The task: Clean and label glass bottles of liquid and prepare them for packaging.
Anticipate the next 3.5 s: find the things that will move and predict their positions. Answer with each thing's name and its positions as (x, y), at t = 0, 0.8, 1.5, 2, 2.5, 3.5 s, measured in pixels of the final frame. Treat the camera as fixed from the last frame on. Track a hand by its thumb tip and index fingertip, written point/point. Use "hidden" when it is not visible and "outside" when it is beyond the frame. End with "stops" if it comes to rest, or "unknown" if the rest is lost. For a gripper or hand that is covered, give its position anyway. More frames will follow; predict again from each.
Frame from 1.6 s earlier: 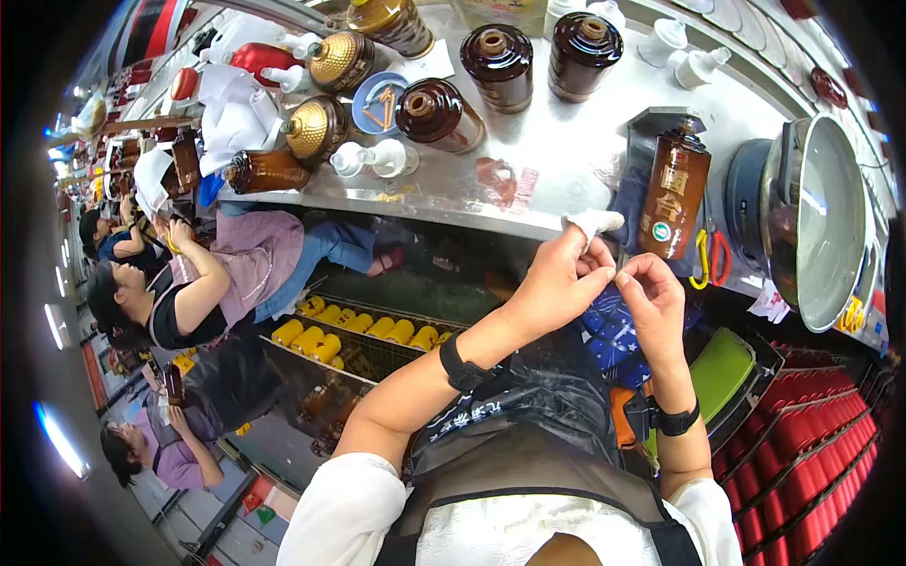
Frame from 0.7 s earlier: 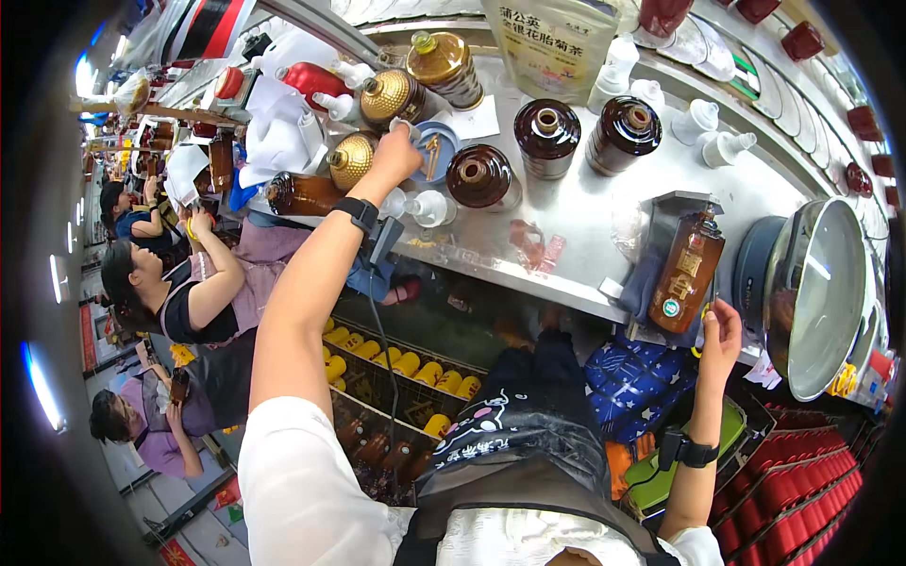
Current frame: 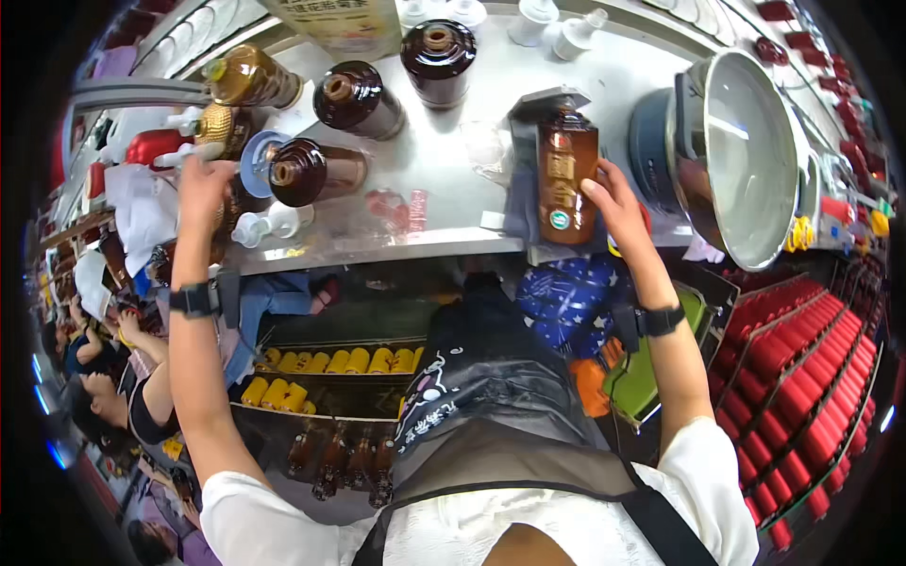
brown glass bottle with gold characters and green round label: (568, 175) (475, 328) (313, 417) (293, 429) (300, 434) (312, 437)
left hand: (232, 165)/(223, 155) (456, 382)/(452, 320) (368, 444)/(342, 412) (345, 449)/(299, 390) (354, 454)/(311, 387) (371, 451)/(316, 390)
right hand: (584, 182)/(591, 159) (501, 286)/(499, 251) (323, 382)/(342, 363) (304, 389)/(348, 335) (321, 401)/(350, 339) (345, 430)/(356, 341)

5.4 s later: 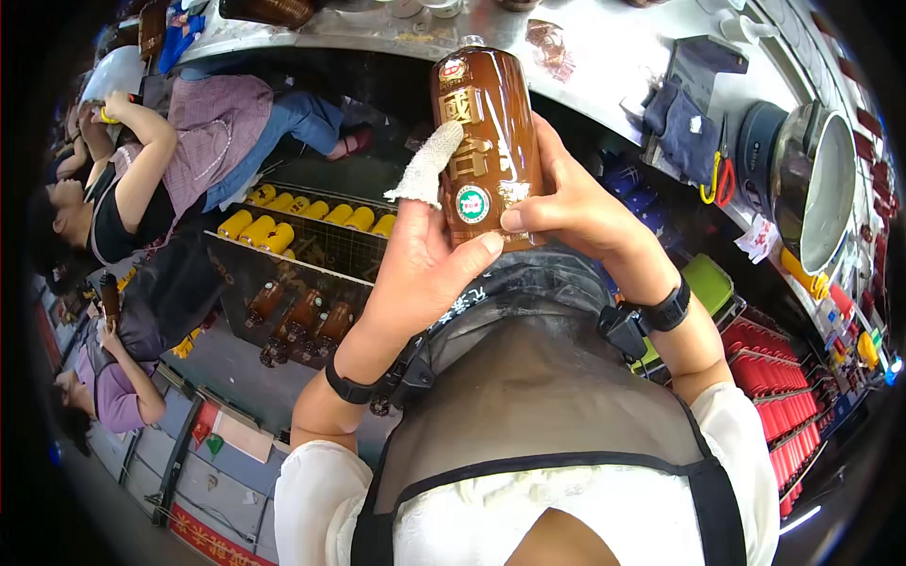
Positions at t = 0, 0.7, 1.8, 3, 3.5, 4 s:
brown glass bottle with gold characters and green round label: (487, 147) (482, 149) (482, 151) (484, 160) (490, 166) (496, 167)
left hand: (499, 239)/(449, 131) (493, 240)/(445, 133) (483, 253)/(444, 140) (486, 249)/(447, 144) (494, 257)/(454, 152) (490, 265)/(458, 152)
right hand: (505, 218)/(502, 114) (501, 220)/(501, 116) (500, 227)/(505, 115) (502, 234)/(502, 122) (509, 241)/(507, 127) (527, 259)/(517, 123)

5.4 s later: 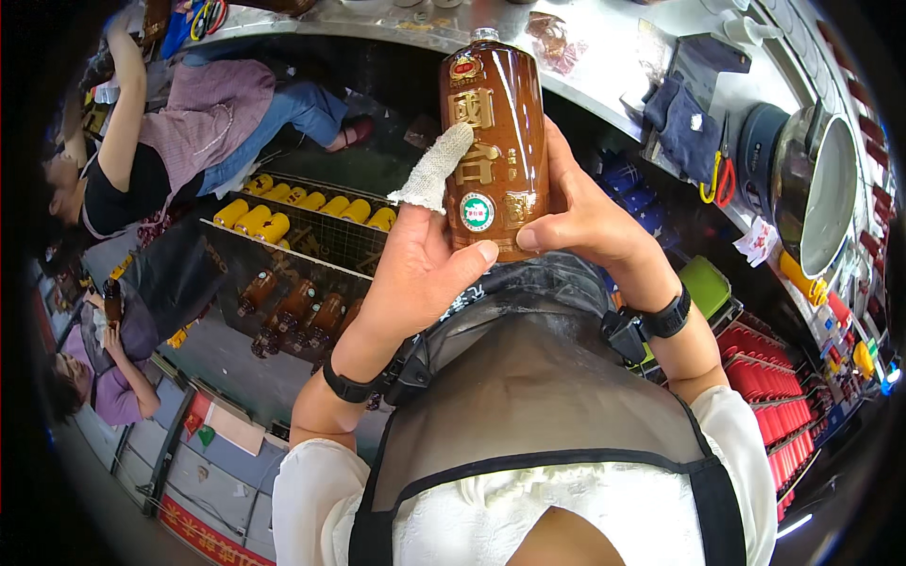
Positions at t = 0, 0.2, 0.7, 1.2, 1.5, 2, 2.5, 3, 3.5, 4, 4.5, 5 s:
brown glass bottle with gold characters and green round label: (494, 149) (496, 148) (491, 147) (489, 148) (487, 147) (480, 144) (473, 146) (477, 141) (484, 139) (491, 147) (498, 156) (506, 165)

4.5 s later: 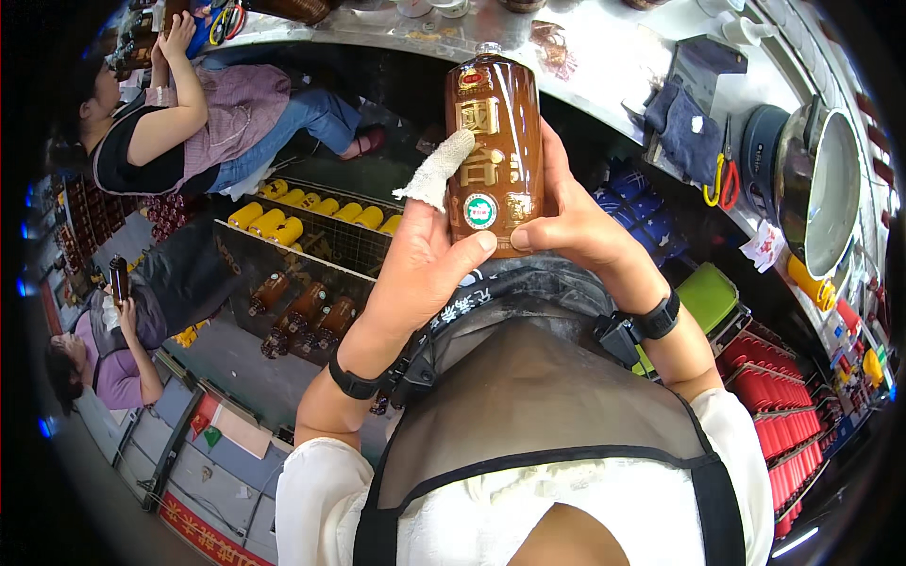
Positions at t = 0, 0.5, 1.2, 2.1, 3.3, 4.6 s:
brown glass bottle with gold characters and green round label: (494, 153) (501, 161) (503, 168) (480, 148) (442, 137) (453, 154)
left hand: (490, 241)/(462, 138) (500, 250)/(471, 149) (504, 257)/(474, 151) (480, 242)/(444, 132) (446, 223)/(411, 126) unknown
right hand: (518, 234)/(525, 114) (524, 244)/(530, 123) (524, 249)/(533, 125) (501, 235)/(512, 107) (466, 216)/(478, 99) (479, 233)/(486, 114)

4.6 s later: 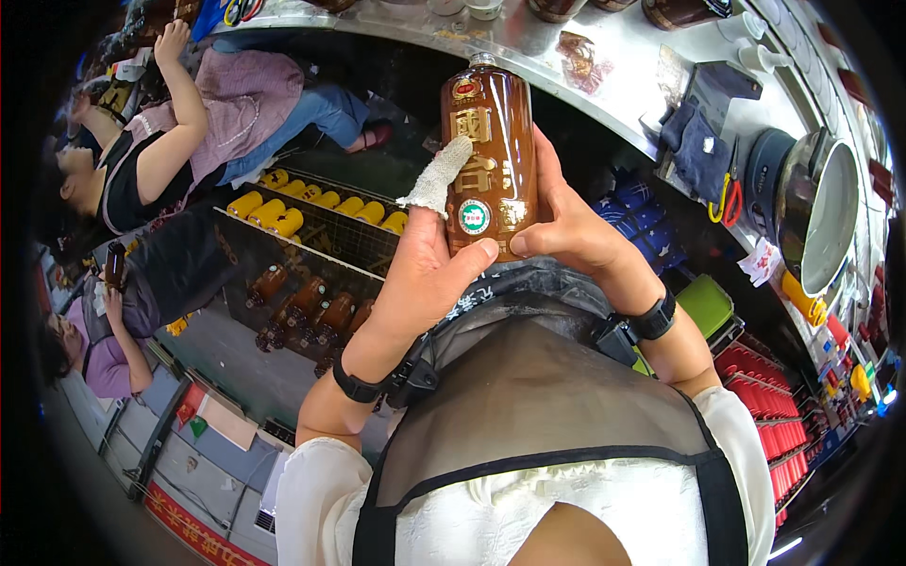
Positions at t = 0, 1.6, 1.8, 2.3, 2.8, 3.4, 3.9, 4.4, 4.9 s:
brown glass bottle with gold characters and green round label: (490, 161) (488, 159) (486, 162) (484, 162) (477, 161) (456, 150) (348, 213) (247, 294) (233, 308)
right hand: (516, 243)/(520, 123) (516, 238)/(525, 120) (512, 242)/(513, 122) (511, 236)/(516, 120) (499, 231)/(509, 122) (485, 203)/(488, 104) (373, 238)/(350, 140) (337, 323)/(289, 241) (325, 356)/(265, 264)

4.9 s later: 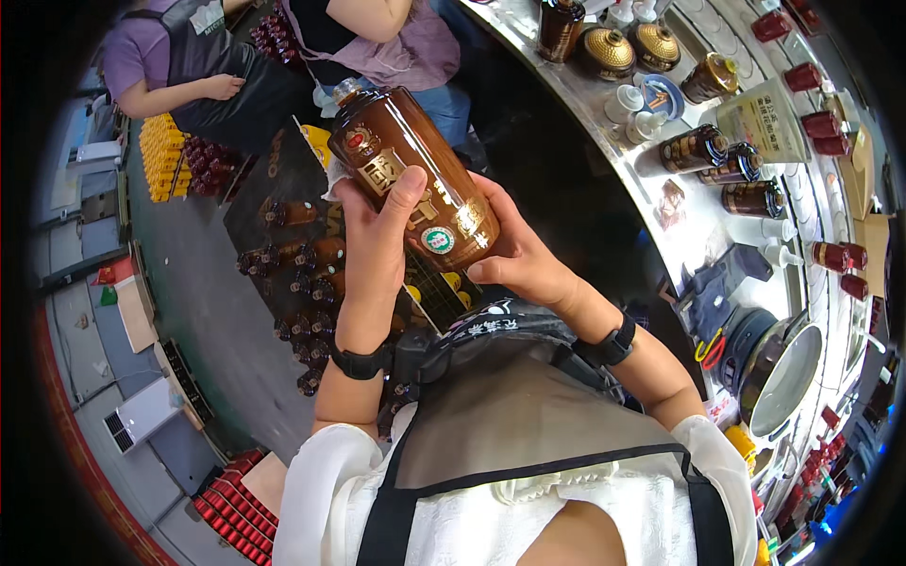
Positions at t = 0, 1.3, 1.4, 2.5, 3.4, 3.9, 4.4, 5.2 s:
brown glass bottle with gold characters and green round label: (413, 177) (405, 165) (405, 165) (411, 165) (419, 168) (415, 172) (414, 171) (395, 172)
left hand: (413, 168)/(382, 149) (448, 230)/(404, 179) (448, 229)/(404, 180) (448, 221)/(406, 172) (451, 226)/(410, 179) (444, 229)/(408, 181) (443, 227)/(404, 184) (419, 223)/(387, 177)
right hand: (471, 275)/(460, 174) (461, 231)/(452, 163) (461, 231)/(453, 164) (470, 209)/(456, 168) (461, 230)/(460, 175) (467, 249)/(458, 177) (462, 241)/(456, 177) (463, 208)/(438, 173)

